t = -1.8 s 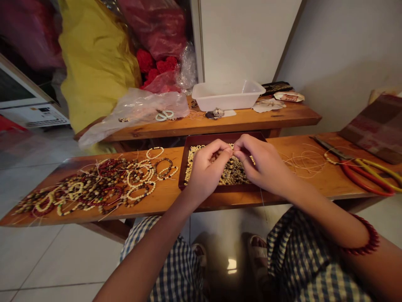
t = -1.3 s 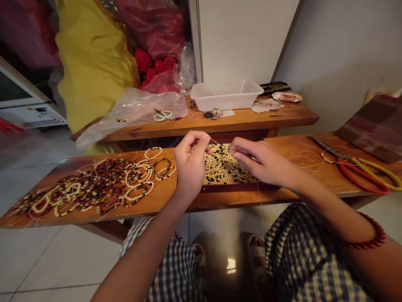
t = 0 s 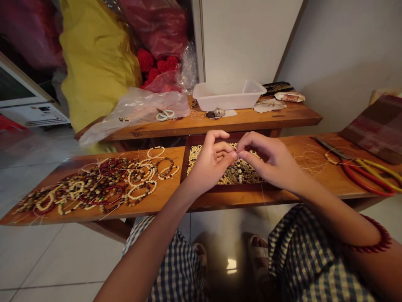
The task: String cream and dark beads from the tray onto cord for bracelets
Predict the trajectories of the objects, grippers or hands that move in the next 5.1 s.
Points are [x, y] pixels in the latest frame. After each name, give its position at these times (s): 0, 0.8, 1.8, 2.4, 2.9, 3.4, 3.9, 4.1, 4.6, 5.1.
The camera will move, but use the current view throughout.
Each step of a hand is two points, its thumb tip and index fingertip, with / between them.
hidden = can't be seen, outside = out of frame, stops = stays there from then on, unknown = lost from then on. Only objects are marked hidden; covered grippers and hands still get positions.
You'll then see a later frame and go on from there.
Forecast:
cream and dark beaded bracelet: [237, 167] [232, 167] [233, 164] [230, 170] [235, 169] [235, 169] [240, 162] [240, 164] [242, 162] [219, 166]
left hand: [239, 155]/[230, 141] [235, 156]/[227, 144] [230, 155]/[234, 160] [232, 156]/[235, 164] [239, 164]/[236, 164] [242, 158]/[241, 165] [240, 152]/[240, 156] [239, 151]/[239, 153] [237, 153]/[242, 151] [223, 152]/[223, 162]
right hand: [240, 154]/[240, 156] [234, 158]/[236, 156] [242, 157]/[238, 159] [240, 157]/[239, 160] [240, 161]/[241, 165] [241, 160]/[243, 163] [240, 153]/[243, 159] [240, 154]/[243, 160] [241, 151]/[244, 157] [238, 157]/[240, 159]

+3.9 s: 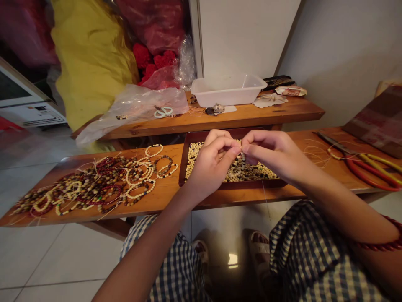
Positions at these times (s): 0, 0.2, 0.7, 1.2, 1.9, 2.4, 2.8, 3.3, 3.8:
cream and dark beaded bracelet: [241, 159] [241, 161] [243, 159] [219, 164] [230, 167] [234, 158] [217, 167] [126, 179] [143, 182]
left hand: [240, 148]/[241, 153] [239, 147]/[240, 150] [238, 149]/[242, 148] [222, 149]/[223, 159] [231, 160]/[213, 169] [226, 144]/[220, 155] [212, 157]/[212, 162] [129, 170]/[126, 172] [156, 166]/[150, 169]
right hand: [241, 149]/[244, 156] [240, 150]/[244, 157] [242, 147]/[245, 153] [239, 154]/[241, 156] [247, 160]/[240, 165] [242, 145]/[238, 151] [224, 149]/[218, 144] [268, 129]/[270, 114] [330, 136]/[327, 134]

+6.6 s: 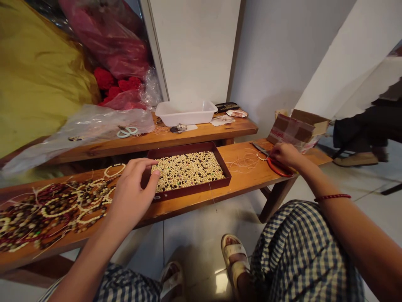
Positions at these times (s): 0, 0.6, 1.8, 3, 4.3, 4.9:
thin cord with a few beads: [261, 158] [262, 135] [169, 150] [173, 159] [190, 176] [183, 170]
left hand: [158, 171]/[158, 164] [157, 169]/[159, 163] [152, 144]/[152, 146] [159, 147]/[157, 150] [178, 172]/[180, 175] [168, 169]/[168, 174]
right hand: [275, 155]/[272, 157] [263, 125]/[262, 127] [191, 148]/[195, 148] [201, 162]/[197, 163] [209, 186]/[217, 194] [201, 170]/[198, 175]

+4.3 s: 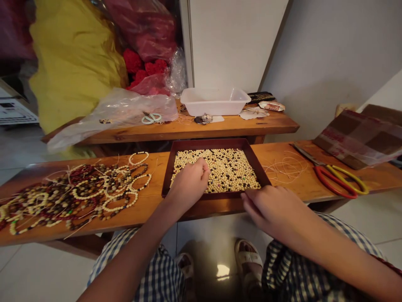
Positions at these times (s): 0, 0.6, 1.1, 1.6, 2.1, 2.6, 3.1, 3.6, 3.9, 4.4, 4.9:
thin cord with a few beads: [223, 181] [214, 171] [209, 174] [223, 162] [220, 163] [224, 160] [228, 162] [229, 164] [230, 163] [230, 162] [227, 165]
handful of loose beads: hidden hidden hidden [204, 173] [215, 165] [206, 154] [211, 157] [212, 159] [212, 160] [213, 159] [216, 163]
left hand: [206, 171]/[208, 174] [195, 166]/[194, 172] [187, 166]/[183, 171] [216, 167]/[220, 161] [218, 166]/[221, 166] [208, 154]/[212, 153] [212, 158]/[216, 157] [214, 160]/[218, 158] [213, 161]/[219, 159] [213, 160]/[222, 157] [216, 163]/[225, 160]
right hand: [244, 195]/[252, 206] [232, 173]/[227, 178] [224, 177]/[222, 179] [220, 163]/[228, 170] [218, 163]/[231, 173] [227, 162]/[227, 168] [233, 163]/[232, 172] [235, 166]/[234, 175] [237, 165]/[236, 174] [236, 164]/[235, 172] [233, 167]/[234, 175]

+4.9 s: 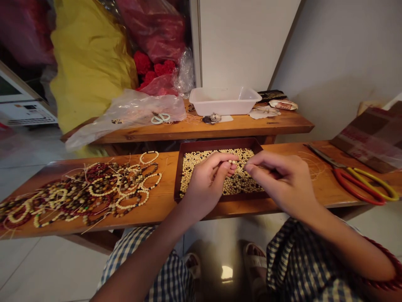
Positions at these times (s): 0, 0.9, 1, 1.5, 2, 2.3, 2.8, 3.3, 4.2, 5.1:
thin cord with a few beads: [242, 166] [242, 159] [242, 160] [252, 162] [252, 167] [253, 167] [244, 170] [245, 169] [239, 171] [246, 165]
handful of loose beads: [231, 164] [230, 181] [231, 183] [232, 169] [233, 169] [234, 167] [231, 164] [229, 161] [229, 161] [230, 164]
left hand: [231, 164]/[239, 160] [231, 191]/[236, 185] [232, 188]/[236, 187] [238, 170]/[239, 165] [237, 170]/[242, 163] [239, 166]/[241, 160] [237, 164]/[237, 158] [231, 158]/[233, 152] [234, 158]/[234, 155] [237, 162]/[234, 156]
right hand: [249, 168]/[249, 177] [245, 159]/[244, 164] [247, 160]/[245, 165] [260, 162]/[253, 168] [261, 167]/[257, 176] [260, 167]/[259, 178] [250, 176]/[250, 179] [252, 168]/[249, 175] [245, 174]/[242, 181] [255, 166]/[251, 173]

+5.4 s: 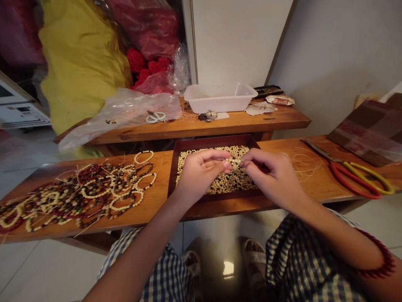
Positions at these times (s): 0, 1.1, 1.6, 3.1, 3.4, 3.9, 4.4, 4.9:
thin cord with a few beads: [239, 164] [241, 162] [242, 161] [241, 154] stops
handful of loose beads: [226, 163] [223, 160] [223, 158] [212, 155] [213, 155] [214, 156] stops
left hand: [233, 163]/[231, 156] [228, 161]/[219, 142] [228, 160]/[219, 141] [218, 152]/[213, 137] [218, 152]/[216, 137] [221, 155]/[215, 135] [224, 157]/[218, 136] [221, 159]/[217, 135]
right hand: [247, 165]/[244, 172] [249, 164]/[247, 172] [250, 163]/[248, 171] [249, 158]/[242, 158] [249, 159]/[240, 159] [250, 159]/[241, 159] [250, 160]/[241, 160] [253, 157]/[244, 159]

